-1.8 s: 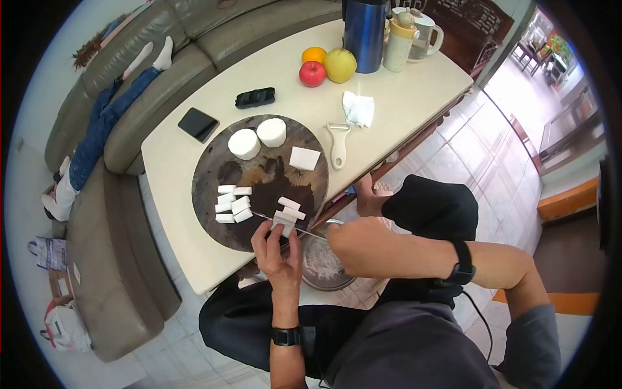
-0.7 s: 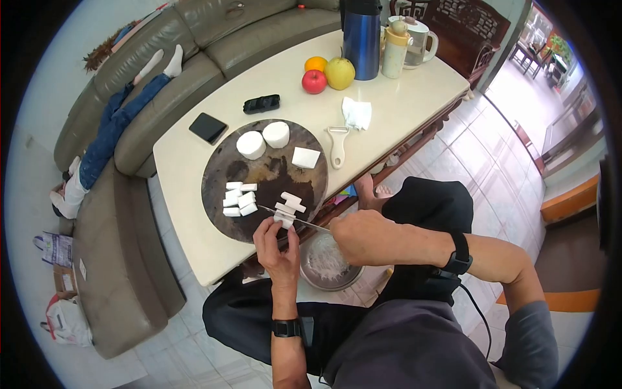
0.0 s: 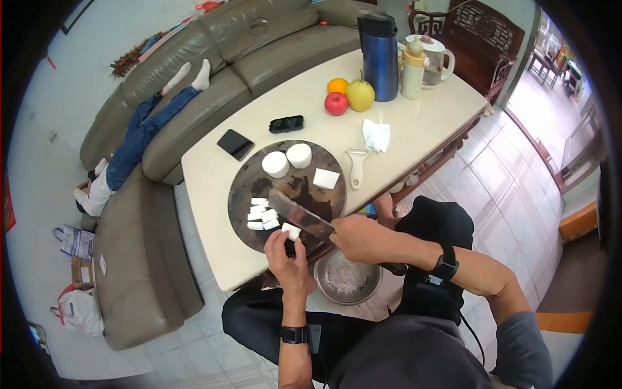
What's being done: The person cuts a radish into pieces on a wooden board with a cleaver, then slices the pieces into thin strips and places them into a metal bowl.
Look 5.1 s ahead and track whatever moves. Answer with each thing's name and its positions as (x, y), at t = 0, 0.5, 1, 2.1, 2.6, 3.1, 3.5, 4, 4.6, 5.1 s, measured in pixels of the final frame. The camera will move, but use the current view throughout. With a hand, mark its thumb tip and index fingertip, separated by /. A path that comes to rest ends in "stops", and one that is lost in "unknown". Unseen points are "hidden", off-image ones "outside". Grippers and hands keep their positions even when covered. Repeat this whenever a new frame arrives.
steel cleaver with black handle: (305, 218) (321, 166) (354, 133) (332, 191) (340, 208) (335, 216) (338, 212) (310, 208) (313, 208) (305, 206)
white radish slab: (291, 231) (281, 226) (272, 220) stops
square white radish slab: (326, 179) (326, 179) (326, 179) (313, 212) (316, 208) (317, 207) (315, 207) stops
left hand: (296, 241)/(285, 231) (315, 217)/(309, 207) (328, 185)/(319, 166) (320, 232)/(321, 215) (319, 221)/(317, 213) (319, 223)/(315, 216) (318, 222)/(315, 213) (318, 224)/(315, 215) (316, 222)/(314, 217) (314, 227)/(312, 221)
right hand: (330, 236)/(338, 233) (335, 182)/(335, 193) (364, 154)/(360, 161) (367, 214)/(373, 211) (384, 231)/(384, 225) (383, 243)/(381, 232) (384, 234)/(382, 223) (351, 229)/(349, 220) (351, 232)/(349, 222) (337, 229)/(335, 222)

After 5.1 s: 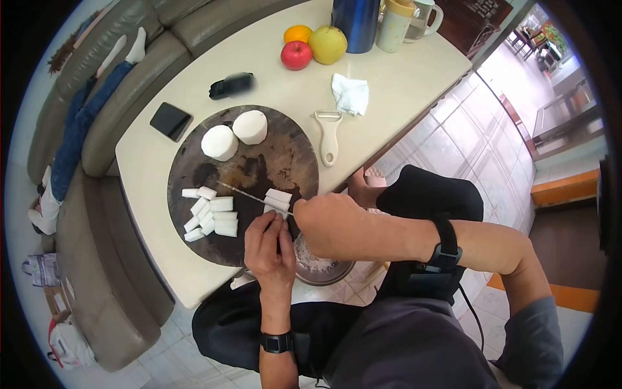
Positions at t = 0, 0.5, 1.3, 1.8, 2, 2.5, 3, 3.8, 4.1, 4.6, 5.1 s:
steel cleaver with black handle: (267, 203) (276, 212) (292, 156) (321, 120) (323, 124) (316, 167) (304, 205) (240, 221) (280, 221) (290, 219) (283, 227)
small white radish piece: hidden hidden hidden hidden hidden (199, 226) (187, 247) (248, 261) (253, 261) (273, 246) (269, 244)
left hand: (282, 227)/(280, 222) (281, 228)/(279, 225) (267, 234)/(261, 225) (282, 202)/(280, 191) (257, 198)/(254, 189) (182, 226)/(191, 209) (180, 249)/(178, 232) (247, 264)/(233, 256) (255, 263)/(242, 259) (268, 257)/(267, 254) (268, 259)/(267, 249)
right hand: (316, 232)/(312, 222) (331, 248)/(328, 236) (324, 186)/(328, 198) (340, 161)/(336, 175) (347, 167)/(343, 179) (357, 198)/(359, 212) (347, 222)/(361, 234) (291, 235)/(300, 240) (329, 236)/(337, 241) (339, 238)/(341, 234) (341, 240)/(343, 235)

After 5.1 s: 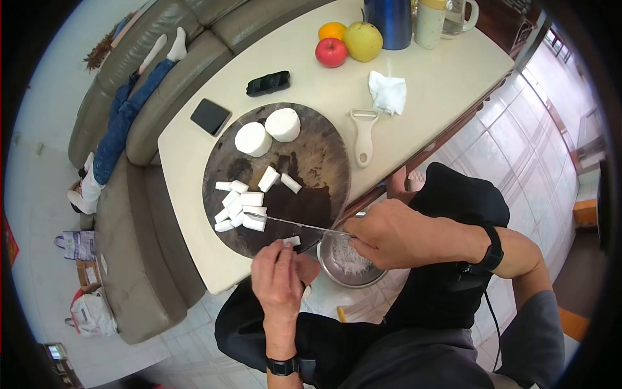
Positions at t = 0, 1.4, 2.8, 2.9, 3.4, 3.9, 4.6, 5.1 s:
steel cleaver with black handle: (303, 226) (302, 245) (288, 247) (285, 247) (277, 240) (285, 252) (277, 252) (271, 247)
small white radish piece: (292, 241) (291, 257) (294, 256) (294, 256) (293, 247) (295, 257) (292, 254) (291, 253)
left hand: (290, 255)/(289, 246) (305, 278)/(299, 266) (302, 277)/(300, 265) (302, 276)/(300, 266) (302, 268)/(297, 260) (303, 278)/(300, 268) (299, 269)/(297, 263) (299, 270)/(296, 262)
right hand: (361, 245)/(365, 240) (371, 251)/(364, 233) (352, 254)/(351, 241) (349, 256)/(349, 241) (338, 256)/(335, 242) (351, 263)/(348, 247) (342, 266)/(345, 256) (328, 270)/(326, 254)

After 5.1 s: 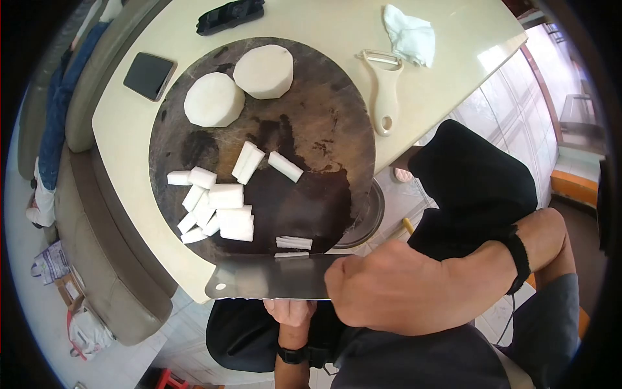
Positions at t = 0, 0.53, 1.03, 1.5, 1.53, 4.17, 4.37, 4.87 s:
steel cleaver with black handle: (277, 277) (286, 282) (272, 273) (289, 281) (289, 281) (378, 113) (408, 73) (410, 75)
left hand: (306, 276)/(301, 269) (308, 274)/(301, 269) (305, 271)/(302, 269) (309, 272)/(300, 267) (309, 273)/(300, 268) (324, 217)/(308, 202) (340, 245)/(349, 232) (331, 238)/(335, 235)
right hand: (363, 298)/(359, 281) (379, 297)/(379, 285) (362, 288)/(357, 273) (382, 292)/(386, 279) (381, 292)/(385, 279) (403, 179)/(403, 198) (439, 164)/(424, 182) (450, 176)/(442, 197)

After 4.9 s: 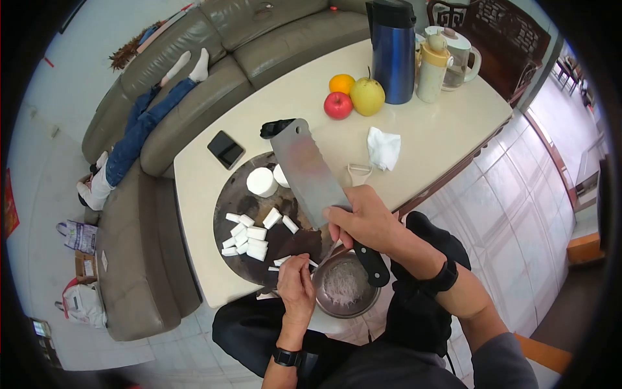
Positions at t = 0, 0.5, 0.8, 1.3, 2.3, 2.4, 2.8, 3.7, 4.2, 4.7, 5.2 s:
steel cleaver with black handle: (313, 178) (322, 179) (318, 218) (319, 261) (323, 267) (322, 267) (317, 268) (320, 263) (321, 263) (317, 264) (325, 264)
thin white radish slices: (285, 261) (285, 260) (305, 251) (304, 250) (302, 249) (303, 250) (304, 250) (305, 251) (304, 251) (304, 251) (309, 240)
left hand: (304, 263)/(305, 259) (275, 256)/(275, 251) (298, 246)/(297, 244) (294, 260)/(290, 250) (304, 264)/(302, 257) (304, 266)/(301, 257) (303, 270)/(302, 257) (303, 265)/(301, 257) (302, 266)/(301, 258) (303, 265)/(301, 257) (281, 251)/(276, 240)
right hand: (330, 213)/(337, 226) (337, 214)/(342, 225) (354, 245)/(361, 249) (372, 302)/(368, 282) (371, 314)/(368, 294) (370, 315)/(368, 294) (359, 313)/(358, 295) (365, 303)/(364, 288) (369, 299)/(369, 283) (363, 302)/(364, 289) (368, 303)/(368, 290)

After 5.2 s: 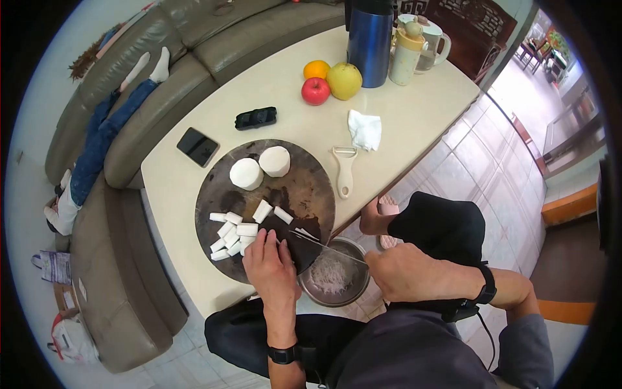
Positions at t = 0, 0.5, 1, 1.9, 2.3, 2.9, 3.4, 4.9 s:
steel cleaver with black handle: (332, 249) (335, 240) (339, 242) (340, 258) (332, 258) (324, 253) (305, 238) (289, 207)
left hand: (280, 244)/(273, 233) (308, 255)/(312, 239) (308, 269)/(311, 252) (309, 265)/(311, 250) (308, 263)/(310, 251) (307, 265)/(311, 251) (308, 267)/(312, 252) (245, 224)/(260, 207)
right hand: (384, 281)/(382, 268) (374, 266)/(384, 261) (387, 269)/(387, 259) (394, 293)/(391, 276) (384, 294)/(382, 282) (376, 289)/(373, 275) (349, 272)/(349, 262) (325, 227)/(330, 243)

